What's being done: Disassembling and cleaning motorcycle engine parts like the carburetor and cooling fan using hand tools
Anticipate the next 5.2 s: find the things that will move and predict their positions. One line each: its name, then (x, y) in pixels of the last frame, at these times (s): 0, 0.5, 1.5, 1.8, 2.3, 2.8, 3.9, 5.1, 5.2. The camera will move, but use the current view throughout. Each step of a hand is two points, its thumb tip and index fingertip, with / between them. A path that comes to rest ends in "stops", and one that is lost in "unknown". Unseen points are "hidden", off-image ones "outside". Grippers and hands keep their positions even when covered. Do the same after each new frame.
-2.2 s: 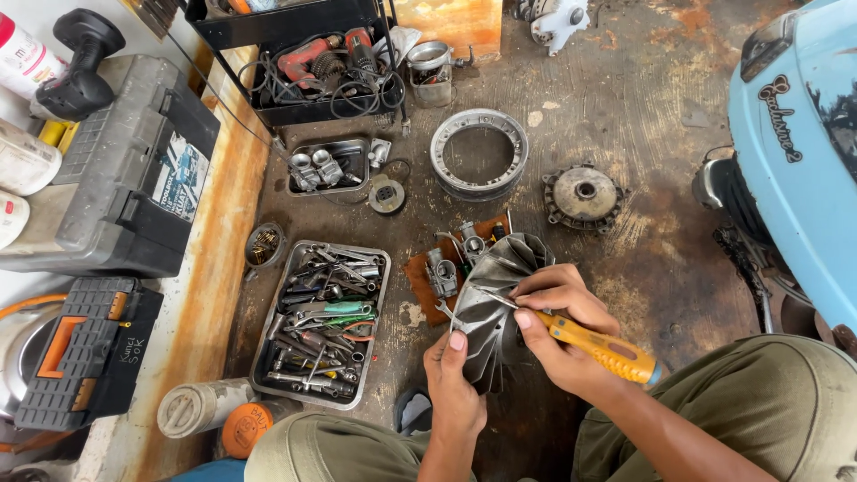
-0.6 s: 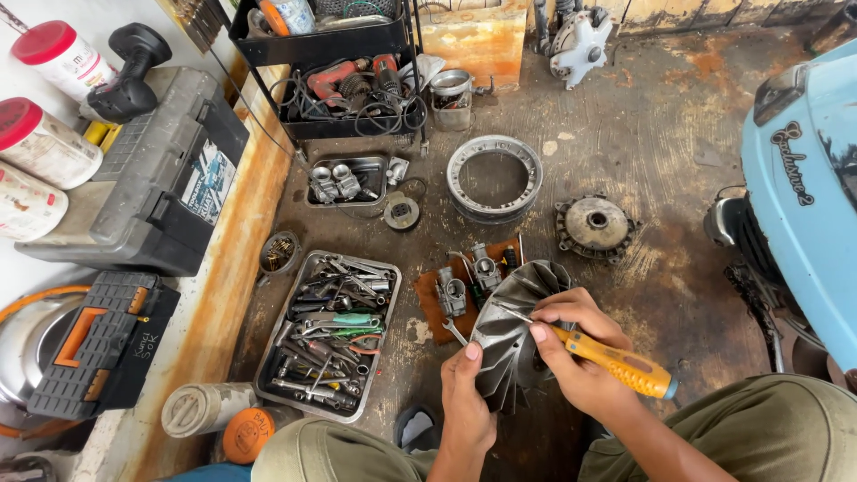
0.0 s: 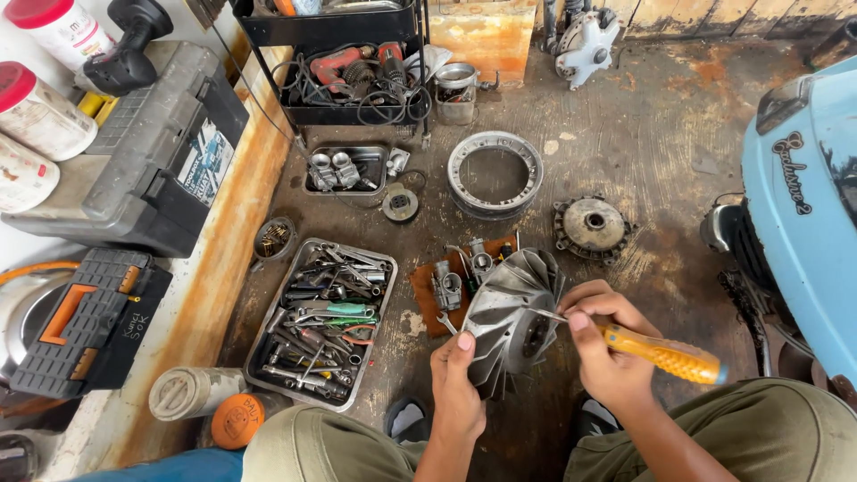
finned metal cooling fan: (512, 319) (502, 315) (464, 305) (436, 308) (447, 317) (491, 314) (490, 306) (491, 313) (491, 313)
yellow-handled screwdriver: (643, 348) (623, 338) (598, 295) (535, 297) (565, 269) (619, 326) (614, 352) (583, 360) (591, 360)
left hand: (466, 340)/(496, 333) (462, 342)/(486, 323) (446, 320)/(458, 325) (417, 318)/(427, 321) (435, 346)/(439, 318) (485, 352)/(485, 311) (470, 325)/(483, 312) (455, 325)/(486, 320) (452, 325)/(486, 317)
right hand: (571, 319)/(577, 321) (559, 313)/(563, 312) (558, 282)/(560, 281) (519, 319)/(531, 309) (531, 286)/(528, 273) (559, 326)/(556, 308) (545, 343)/(555, 316) (523, 343)/(532, 320) (539, 336)/(547, 320)

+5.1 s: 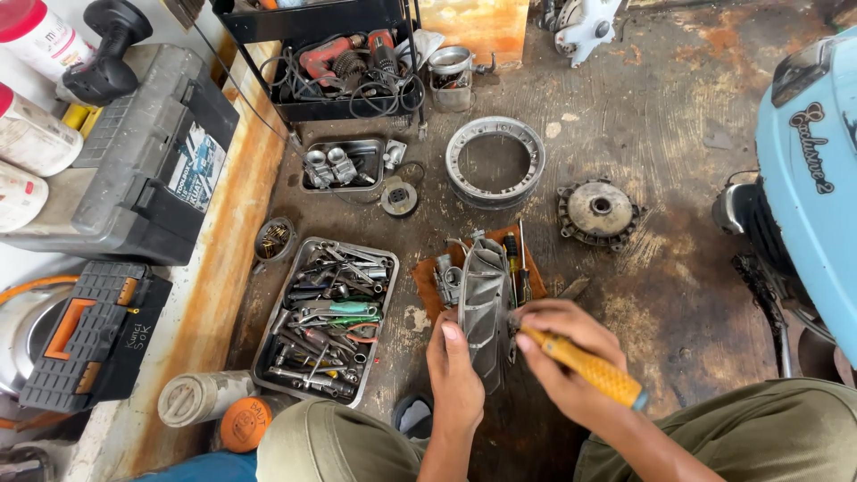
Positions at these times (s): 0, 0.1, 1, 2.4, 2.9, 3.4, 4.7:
finned metal cooling fan: (485, 312) (484, 312) (488, 309) (490, 310) (490, 309) (494, 309) (508, 316)
yellow-handled screwdriver: (580, 361) (589, 362) (556, 384) (586, 364) (574, 375) (570, 380) (617, 379)
left hand: (447, 327)/(480, 319) (444, 327)/(481, 316) (460, 326)/(476, 316) (441, 330)/(476, 327) (444, 333)/(475, 344) (442, 338)/(471, 355) (454, 342)/(490, 324)
right hand: (517, 344)/(526, 321) (533, 338)/(541, 321) (505, 368)/(506, 336) (539, 347)/(532, 315) (530, 361)/(529, 332) (520, 363)/(528, 340) (538, 348)/(545, 336)

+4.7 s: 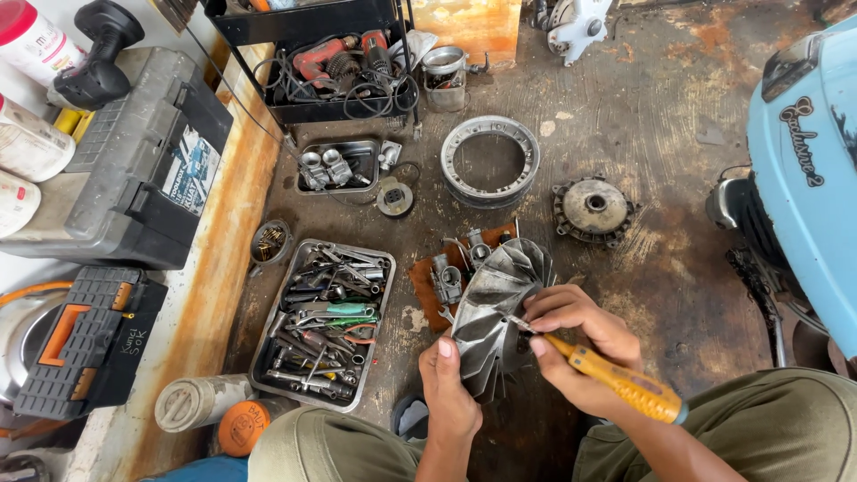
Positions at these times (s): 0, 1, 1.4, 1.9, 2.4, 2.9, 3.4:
yellow-handled screwdriver: (608, 375) (603, 367) (601, 374) (594, 386) (598, 382) (598, 375) (569, 384)
left hand: (447, 342)/(483, 323) (437, 344)/(463, 337) (438, 340)/(479, 336) (429, 343)/(465, 338) (440, 347)/(463, 341) (445, 339)/(475, 354) (446, 340)/(476, 340)
right hand: (529, 346)/(536, 333) (532, 331)/(551, 331) (531, 336)/(553, 336) (523, 342)/(545, 346) (531, 335)/(550, 341) (520, 337)/(536, 338) (504, 343)/(518, 339)

